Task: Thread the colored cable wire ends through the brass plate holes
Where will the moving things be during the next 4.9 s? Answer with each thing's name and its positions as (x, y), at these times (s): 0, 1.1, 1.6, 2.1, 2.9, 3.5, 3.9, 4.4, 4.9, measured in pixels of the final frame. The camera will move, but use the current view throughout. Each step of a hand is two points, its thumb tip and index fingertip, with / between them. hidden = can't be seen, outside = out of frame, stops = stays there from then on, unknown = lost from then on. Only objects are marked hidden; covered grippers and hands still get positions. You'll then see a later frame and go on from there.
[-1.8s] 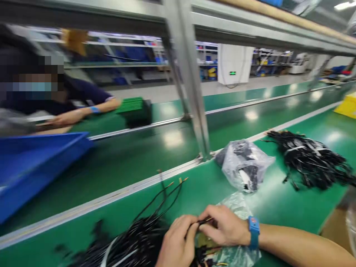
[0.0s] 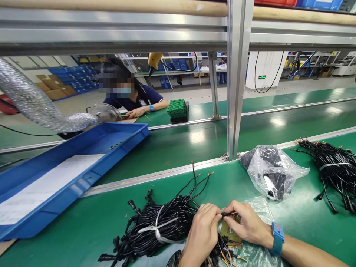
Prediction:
black cable with colored wire ends: (190, 182) (190, 182) (190, 182) (190, 182) (220, 209) (222, 220) (223, 220) (225, 218) (225, 225)
small black cable grommet: hidden hidden hidden hidden hidden hidden hidden (238, 201) (233, 207)
right hand: (227, 219)/(224, 217) (236, 196)/(240, 198) (263, 194)/(264, 187) (273, 192)/(264, 188) (264, 177)/(262, 178) (233, 217)/(232, 219) (233, 221)/(232, 220) (240, 202)/(239, 205) (234, 209)/(232, 207)

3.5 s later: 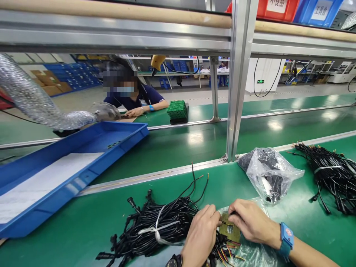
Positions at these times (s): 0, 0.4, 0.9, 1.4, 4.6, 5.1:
small black cable grommet: hidden hidden (236, 202) (232, 207) hidden hidden
left hand: (214, 219)/(217, 229) (215, 221)/(218, 228) (216, 219)/(223, 220) (227, 223)/(229, 227) unknown
right hand: (231, 217)/(230, 219) (231, 220)/(230, 220) (238, 202)/(237, 205) (232, 209)/(230, 207) unknown

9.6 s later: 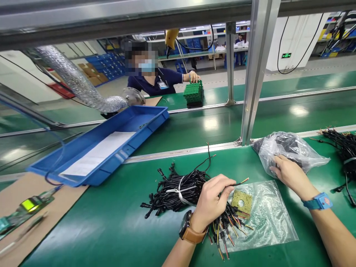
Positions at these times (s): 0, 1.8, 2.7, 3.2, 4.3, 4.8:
black cable with colored wire ends: (234, 185) (232, 192) (236, 193) (235, 189) (237, 189) (235, 194)
small black cable grommet: hidden (250, 179) (250, 176) (245, 186) (243, 188) (240, 189)
left hand: (231, 186)/(236, 186) (233, 199)/(229, 199) (238, 193)/(240, 193) (236, 191)/(240, 191) (235, 191)/(239, 194) (233, 195)/(234, 196)
right hand: (273, 167)/(272, 166) (250, 186)/(246, 183) (250, 179)/(248, 177) (245, 187)/(242, 187) (243, 190)/(242, 190) unknown

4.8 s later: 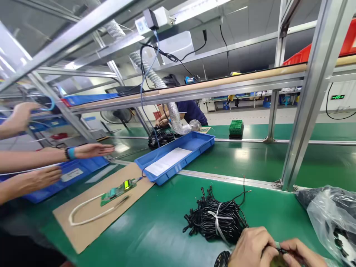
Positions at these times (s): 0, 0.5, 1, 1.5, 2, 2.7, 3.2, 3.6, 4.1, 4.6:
black cable with colored wire ends: (275, 248) (274, 249) (271, 241) (270, 245) (270, 240) (270, 239) (269, 243) (269, 240) hidden hidden
black cable with colored wire ends: (239, 196) (239, 196) (239, 196) (239, 196) (239, 196) (239, 196) (239, 196) (239, 196) (239, 196) (248, 212)
small black cable grommet: (283, 245) (280, 245) (276, 245) (276, 244) (275, 243) (276, 244) (274, 247) (276, 243) hidden hidden
left hand: (272, 250)/(273, 251) (269, 251)/(271, 257) (269, 240)/(270, 251) (265, 243)/(267, 253) (266, 239)/(268, 249) (268, 237)/(271, 247) (265, 238)/(266, 251) (269, 236)/(269, 249) (264, 238)/(262, 251) (249, 205)/(250, 195)

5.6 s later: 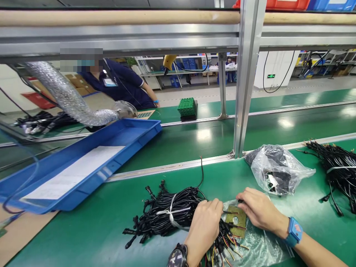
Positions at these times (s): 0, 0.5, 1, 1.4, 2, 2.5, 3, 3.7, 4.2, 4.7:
black cable with colored wire ends: (224, 211) (226, 213) (226, 212) (229, 210) (232, 207) (231, 206) (231, 206) (228, 205) (227, 209) (225, 205)
small black cable grommet: (240, 200) (238, 205) (243, 196) (246, 190) (239, 198) (236, 205) (235, 206) (234, 205) (231, 210) (231, 205)
left hand: (214, 211)/(220, 217) (217, 214)/(221, 219) (217, 215)/(221, 218) (224, 209)/(229, 210) (232, 211)/(236, 215) (231, 208)/(235, 211) (230, 207)/(233, 213) (226, 211)/(231, 206) (223, 207)/(227, 217) (223, 205)/(226, 211)
right hand: (240, 204)/(237, 203) (238, 210)/(233, 209) (235, 213)/(232, 214) (244, 192)/(242, 191) (239, 200)/(237, 197) (237, 207)/(234, 205) (236, 207)/(234, 207) (237, 208)/(234, 207) (233, 211)/(230, 214) (234, 208)/(232, 208)

